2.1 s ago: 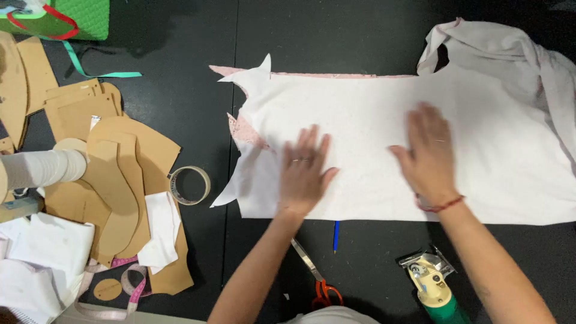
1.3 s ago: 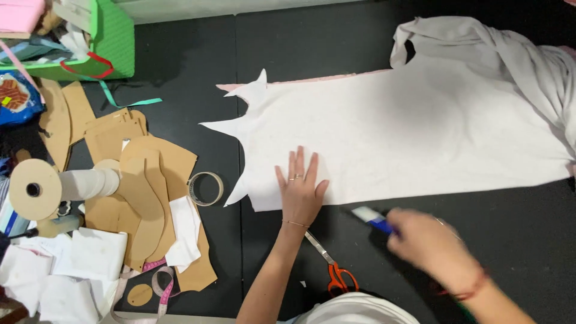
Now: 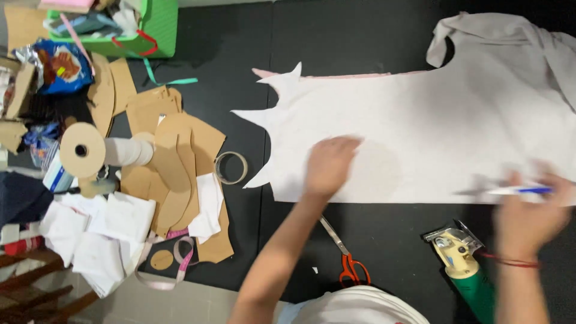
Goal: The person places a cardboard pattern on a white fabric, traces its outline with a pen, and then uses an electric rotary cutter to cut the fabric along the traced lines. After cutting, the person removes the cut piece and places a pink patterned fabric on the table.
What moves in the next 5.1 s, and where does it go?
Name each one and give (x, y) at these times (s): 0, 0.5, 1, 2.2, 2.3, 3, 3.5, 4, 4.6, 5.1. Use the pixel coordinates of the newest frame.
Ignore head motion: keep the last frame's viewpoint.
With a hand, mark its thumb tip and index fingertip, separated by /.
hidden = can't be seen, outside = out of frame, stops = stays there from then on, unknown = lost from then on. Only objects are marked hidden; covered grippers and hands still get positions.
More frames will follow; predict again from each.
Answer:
blue pen with white cap: (524, 190) (348, 216) (312, 278) (317, 240) (366, 213) (395, 160) (388, 164) (331, 216) (306, 225) (303, 226)
long narrow cardboard pattern: (219, 241) (219, 241) (214, 245) (299, 241) (331, 219) (347, 184) stops
rounded cardboard pattern with neck: (186, 167) (186, 167) (186, 167) (186, 167) (186, 167) (186, 167) (186, 167) (186, 167) (179, 178) (178, 180)
small white fabric piece: (206, 207) (206, 207) (206, 207) (262, 228) (270, 240) (266, 247) stops
left hand: (353, 151)/(362, 141) (297, 197)/(287, 175) (205, 266)/(203, 259) (242, 256)/(245, 248) (242, 269)/(249, 257) (273, 211)/(273, 201) (285, 199)/(281, 184) (209, 204)/(204, 194) (142, 222)/(155, 221) (175, 217)/(158, 204)
right hand: (511, 173)/(539, 169) (345, 216)/(341, 191) (311, 263)/(306, 269) (332, 246)/(327, 235) (387, 226)/(373, 209) (408, 165)/(398, 158) (388, 175)/(386, 161) (352, 196)/(330, 196) (305, 208)/(306, 212) (301, 211)/(301, 212)

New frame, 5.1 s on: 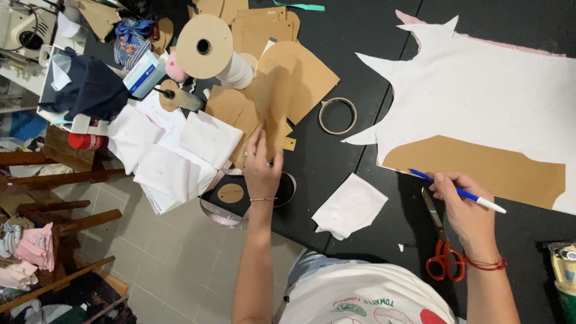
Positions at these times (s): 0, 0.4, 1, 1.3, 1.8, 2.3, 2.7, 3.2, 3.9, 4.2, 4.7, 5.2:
large white fabric: (486, 99) (486, 99) (486, 99) (486, 99) (486, 99) outside outside outside outside outside outside outside
blue pen with white cap: (457, 190) (462, 190) (452, 190) (485, 180) outside outside outside outside outside stops
rounded cardboard pattern with neck: (277, 112) (306, 108) (311, 114) (385, 147) (493, 96) (482, 100) (473, 100) (483, 97) (480, 98) (480, 98) stops
left hand: (275, 149)/(264, 130) (290, 155)/(302, 150) (301, 162)/(312, 159) (363, 181)/(367, 186) (424, 107)/(441, 116) (443, 48)/(437, 32) (433, 34)/(438, 22) (415, 20)/(417, 20) (436, 5)/(424, 9) (422, 13)/(414, 15) (410, 28)/(423, 21) (431, 102)/(428, 68)
right hand: (439, 176)/(431, 178) (450, 173)/(431, 173) (440, 175)/(420, 176) (478, 160)/(450, 156) (561, 133)/outside (559, 121)/(570, 114) (551, 120)/(560, 112) (572, 116)/outside (565, 126)/outside (562, 126)/outside (565, 127)/outside (565, 126)/outside

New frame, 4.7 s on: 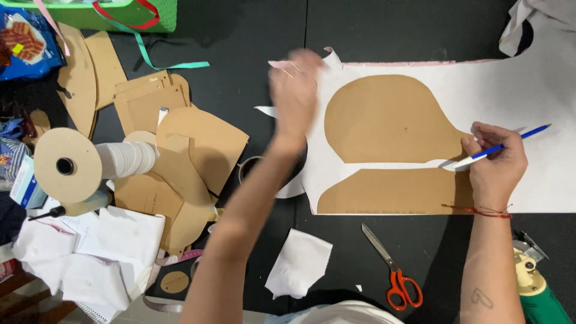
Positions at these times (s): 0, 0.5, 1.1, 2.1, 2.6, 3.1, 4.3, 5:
large white fabric: (472, 101) (474, 103) (467, 108) (456, 108) (462, 116) (469, 134) stops
blue pen with white cap: (500, 146) (498, 145) (493, 141) (488, 134) (488, 134) (510, 139) (489, 190) (360, 201)
left hand: (293, 74)/(304, 61) (339, 140)/(324, 111) (285, 110)/(271, 107) (319, 133)/(317, 130) (276, 128)/(289, 106) (358, 165)/(365, 141) (372, 219)/(381, 193) (388, 239)/(377, 202)
right hand: (466, 138)/(483, 128) (466, 137)/(479, 125) (460, 139)/(482, 130) (462, 133)/(481, 130) (462, 135)/(478, 130) (481, 136)/(503, 132) (486, 179)/(485, 172) (352, 206)/(350, 198)

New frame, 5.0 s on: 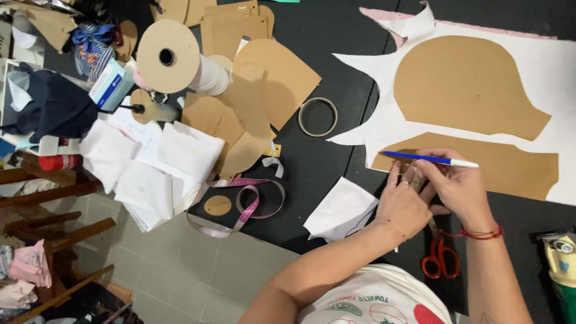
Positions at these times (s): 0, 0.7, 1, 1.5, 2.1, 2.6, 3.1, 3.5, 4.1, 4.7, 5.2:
blue pen with white cap: (429, 159) (420, 151) (461, 141) (503, 150) outside outside outside outside (508, 251) (506, 264) (506, 264)
long narrow cardboard pattern: (477, 162) (477, 162) (477, 162) (477, 162) (477, 162) (477, 162) (477, 162) (477, 162) (477, 162) (461, 162) (476, 182)
left hand: (444, 208)/(439, 171) (447, 219)/(439, 179) (448, 221)/(447, 173) (452, 221)/(450, 175) (509, 205)/(512, 183) (519, 184)/(536, 178) (508, 186)/(551, 177) (518, 199)/(551, 175) (399, 144)/(405, 145) (298, 228)/(300, 221) (325, 229)/(321, 219)
right hand: (420, 162)/(419, 156) (405, 161)/(404, 151) (442, 142)/(446, 135) (490, 145)/(493, 141) outside outside outside outside (500, 262)/(512, 280) (546, 170)/(567, 173) (565, 201)/(562, 203)

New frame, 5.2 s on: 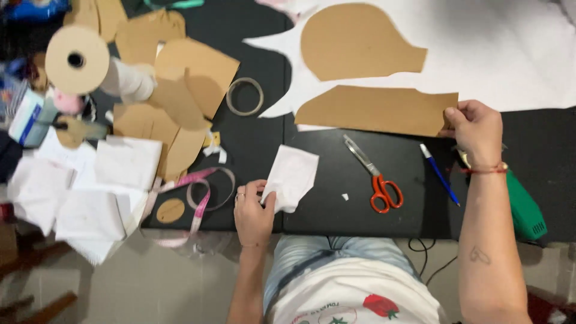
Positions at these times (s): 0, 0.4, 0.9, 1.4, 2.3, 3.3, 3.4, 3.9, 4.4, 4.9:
blue pen with white cap: (439, 174) (439, 174) (439, 174) (439, 174) (434, 143) (319, 39) (313, 32) outside (402, 6) (425, 59)
long narrow cardboard pattern: (378, 111) outside outside hidden hidden hidden hidden hidden hidden hidden
left hand: (272, 194)/(265, 186) (424, 241)/(431, 238) outside outside (335, 100)/(342, 88) (367, 108)/(347, 73) (366, 103)/(346, 73) (351, 90)/(344, 67) (357, 88)/(350, 64) (384, 64)/(382, 47)
right hand: (449, 110)/(447, 113) outside outside outside (434, 141)/(429, 148) (305, 53)/(304, 51) (299, 45)/(298, 44) (316, 0)/(314, 1) outside (408, 42)/(410, 41)

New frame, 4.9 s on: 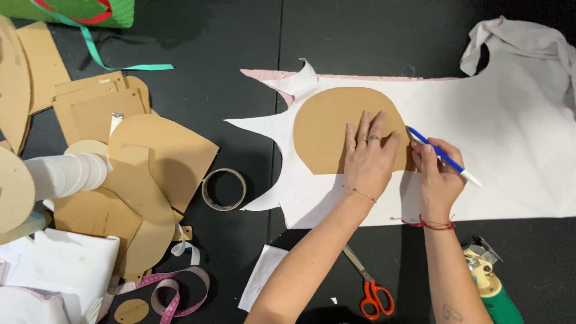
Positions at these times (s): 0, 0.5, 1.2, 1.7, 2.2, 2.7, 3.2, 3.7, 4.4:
blue pen with white cap: (443, 156) (476, 177) (471, 191) (370, 167) (446, 166) (491, 177) (430, 273) (442, 279) (442, 279)
rounded cardboard pattern with neck: (347, 126) (347, 126) (347, 126) (347, 126) (347, 126) (347, 126) (360, 134) (279, 242) (202, 236)
green electric rotary cutter: (489, 288) (489, 288) (489, 288) (489, 288) (489, 288) (489, 288) (489, 288) (487, 297) outside
left hand: (395, 152)/(395, 134) (412, 155)/(426, 154) (365, 162)/(380, 156) (317, 168)/(323, 159) (314, 164)/(327, 161) (322, 169)/(327, 162) (322, 173)/(337, 182) outside/(263, 320) (324, 270)/(341, 251)
right hand: (429, 143)/(430, 139) (461, 163)/(462, 164) (451, 178)/(454, 178) (347, 177)/(348, 170) (424, 172)/(423, 170) (468, 178)/(469, 179) (422, 284)/(437, 285) (474, 316)/(508, 295) outside/(496, 312)

